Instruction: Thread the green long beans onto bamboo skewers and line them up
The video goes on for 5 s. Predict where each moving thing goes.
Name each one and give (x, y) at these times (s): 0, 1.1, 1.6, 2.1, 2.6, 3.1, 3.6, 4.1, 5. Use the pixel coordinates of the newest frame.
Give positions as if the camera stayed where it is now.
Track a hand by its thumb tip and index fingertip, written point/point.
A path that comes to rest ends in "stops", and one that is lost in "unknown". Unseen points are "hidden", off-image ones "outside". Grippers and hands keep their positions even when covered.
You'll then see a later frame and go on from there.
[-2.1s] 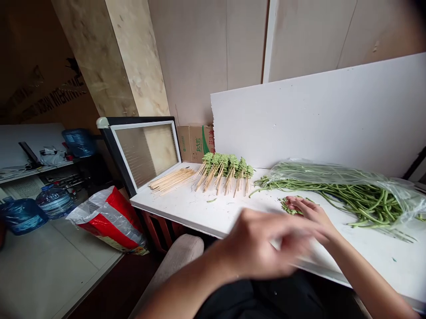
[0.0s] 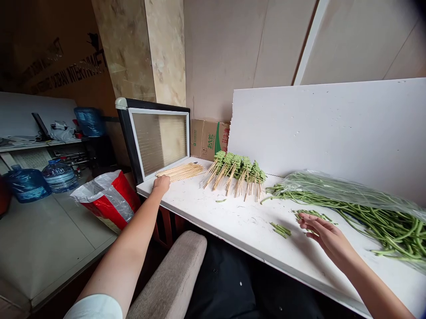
right hand: (304, 215)/(298, 216) (304, 218)/(297, 219) (305, 218)/(297, 219) (307, 219)/(299, 220) (303, 218)/(296, 220) (303, 219)/(296, 220) (301, 220)/(295, 221) (306, 220)/(300, 222) (306, 227)/(300, 227)

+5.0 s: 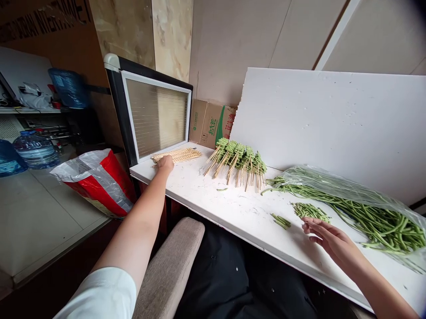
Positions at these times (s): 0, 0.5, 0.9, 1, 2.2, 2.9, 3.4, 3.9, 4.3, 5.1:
thin bamboo skewer: hidden hidden hidden hidden (229, 146) (238, 174) (294, 194) (300, 195) (305, 196) (294, 199)
short green bean piece: hidden hidden hidden hidden hidden hidden (290, 230) (322, 199) (382, 199) (371, 199)
left hand: (172, 165)/(170, 162) (169, 163)/(165, 160) (171, 161)/(167, 161) (172, 162)/(168, 162) (215, 164)/(215, 167) (241, 189)/(235, 192) (302, 227)/(282, 227) unknown

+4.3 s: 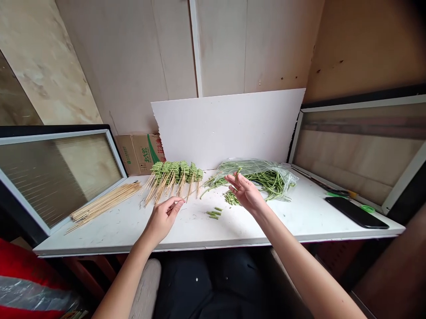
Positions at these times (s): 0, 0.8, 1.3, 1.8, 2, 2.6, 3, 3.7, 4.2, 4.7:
short green bean piece: (238, 172) (230, 176) (230, 176) (229, 178) (229, 178) (235, 173) (234, 175) (232, 176) (233, 174) (234, 173)
left hand: (183, 203)/(184, 203) (184, 206)/(186, 206) (184, 207)/(186, 207) (184, 208)/(188, 208) (185, 208)/(189, 208) (178, 205)/(179, 207) (175, 205)/(178, 207) stops
right hand: (238, 173)/(234, 175) (233, 176)/(227, 178) (233, 177)/(227, 178) (231, 178)/(227, 179) (230, 179)/(226, 180) (236, 174)/(234, 175) (234, 177)/(232, 177) (233, 177)/(230, 179) (234, 177)/(233, 177) (234, 179)/(235, 175)

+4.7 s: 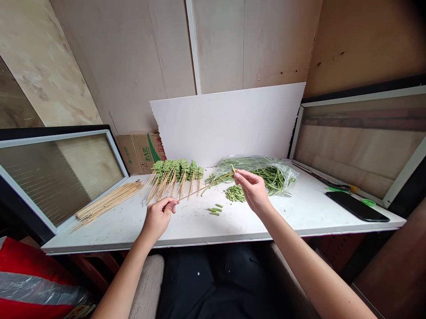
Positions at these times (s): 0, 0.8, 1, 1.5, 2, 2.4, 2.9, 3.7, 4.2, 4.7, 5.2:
left hand: (174, 201)/(177, 206) (177, 211)/(178, 217) (179, 206)/(179, 207) (173, 203)/(175, 205) (175, 211)/(180, 212) (180, 203)/(178, 203) (176, 207)/(181, 209) (178, 207)/(183, 211) (180, 205)/(182, 207) stops
right hand: (234, 175)/(235, 172) (232, 179)/(232, 180) (233, 178)/(234, 178) (232, 177)/(234, 177) (230, 179)/(231, 181) (231, 175)/(231, 175) (230, 176)/(230, 178) stops

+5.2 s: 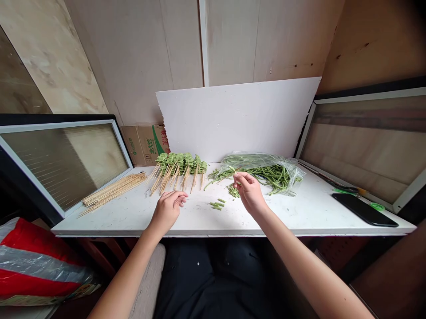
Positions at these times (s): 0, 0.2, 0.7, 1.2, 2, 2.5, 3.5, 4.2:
thin bamboo skewer: (210, 185) (220, 183) (214, 189) (214, 187) (214, 184) (216, 182) (213, 186) (212, 187)
short green bean piece: (234, 170) (233, 172) (229, 175) (232, 172) (233, 172) (234, 172) hidden (224, 180)
left hand: (182, 196)/(187, 198) (195, 204)/(191, 194) (200, 211)/(198, 204) (196, 206)/(199, 206) (182, 205)/(192, 204) (187, 200)/(189, 200) (184, 201)/(188, 202) (187, 202)/(189, 205)

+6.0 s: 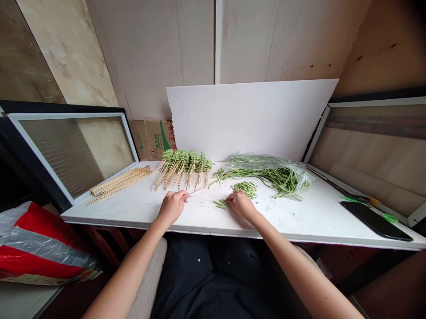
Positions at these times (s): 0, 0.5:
short green bean piece: (227, 201) (237, 180)
right hand: (226, 201)/(227, 204) (238, 181)/(235, 179)

